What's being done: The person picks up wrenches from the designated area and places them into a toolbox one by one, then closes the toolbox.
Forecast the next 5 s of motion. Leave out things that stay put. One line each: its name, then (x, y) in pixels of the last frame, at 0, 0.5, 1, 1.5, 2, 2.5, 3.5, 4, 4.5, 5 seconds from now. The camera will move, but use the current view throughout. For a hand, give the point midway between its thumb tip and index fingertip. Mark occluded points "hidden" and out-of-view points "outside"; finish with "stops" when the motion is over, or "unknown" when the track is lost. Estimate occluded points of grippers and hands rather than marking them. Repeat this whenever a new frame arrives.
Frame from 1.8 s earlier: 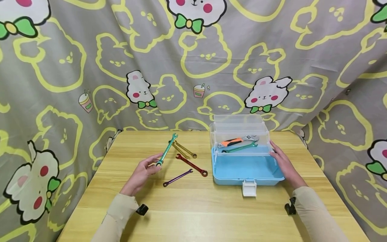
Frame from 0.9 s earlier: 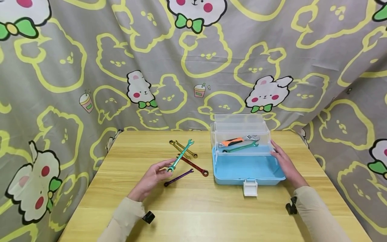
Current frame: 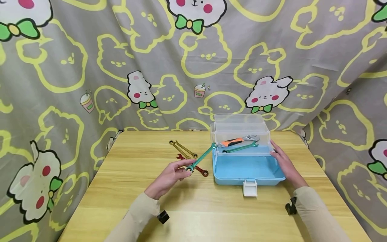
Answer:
green combination wrench: (203, 157) (213, 156) (221, 154) (226, 151) (230, 150) (232, 148) (235, 147) stops
left hand: (194, 168) (204, 165) (213, 161) (218, 157) (220, 154) (221, 151) (224, 149) stops

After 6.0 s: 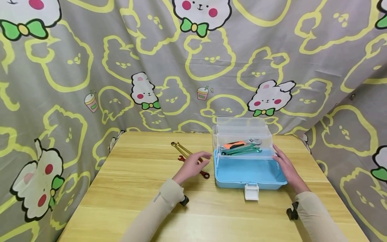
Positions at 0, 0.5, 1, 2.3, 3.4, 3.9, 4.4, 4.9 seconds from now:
purple combination wrench: (175, 180) (175, 180) (175, 180) (187, 172) (189, 164) (192, 161) (200, 154) (210, 151)
left hand: (211, 160) (188, 177) (173, 184) (172, 184) (170, 175) (172, 172) (178, 166) (191, 160)

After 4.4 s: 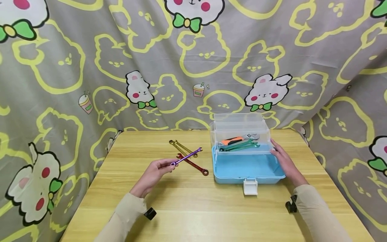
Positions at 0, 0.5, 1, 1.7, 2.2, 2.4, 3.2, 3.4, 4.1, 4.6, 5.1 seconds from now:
purple combination wrench: (187, 157) (199, 152) (218, 147) (233, 149) (237, 148) (240, 149) (249, 150) (250, 150) (254, 151) stops
left hand: (176, 164) (189, 158) (206, 151) (227, 148) (230, 149) (231, 150) (239, 152) stops

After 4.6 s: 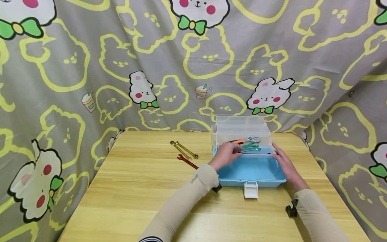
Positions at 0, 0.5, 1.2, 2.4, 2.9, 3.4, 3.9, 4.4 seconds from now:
left hand: (244, 153) (242, 152) (200, 151) (187, 156) (185, 157) (171, 148) (168, 151) (167, 155)

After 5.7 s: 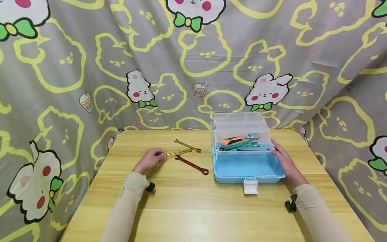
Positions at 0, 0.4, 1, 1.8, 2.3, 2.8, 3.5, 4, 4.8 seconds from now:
gold combination wrench: (178, 153) (175, 146) (179, 143) (193, 145) (208, 142) (218, 140) (222, 139) (222, 138) (229, 137)
left hand: (165, 155) (162, 151) (163, 148) (178, 149) (193, 146) (204, 143) (212, 141) (215, 141) (223, 141)

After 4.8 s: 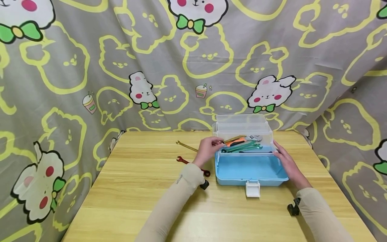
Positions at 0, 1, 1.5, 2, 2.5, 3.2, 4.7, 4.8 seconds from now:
red combination wrench: (187, 163) (187, 163) (187, 163) (187, 163) (187, 163) (187, 163) (192, 170) (192, 170)
left hand: (225, 143) (225, 140) (225, 140) (224, 141) (223, 140) (190, 153) (178, 165) (178, 166)

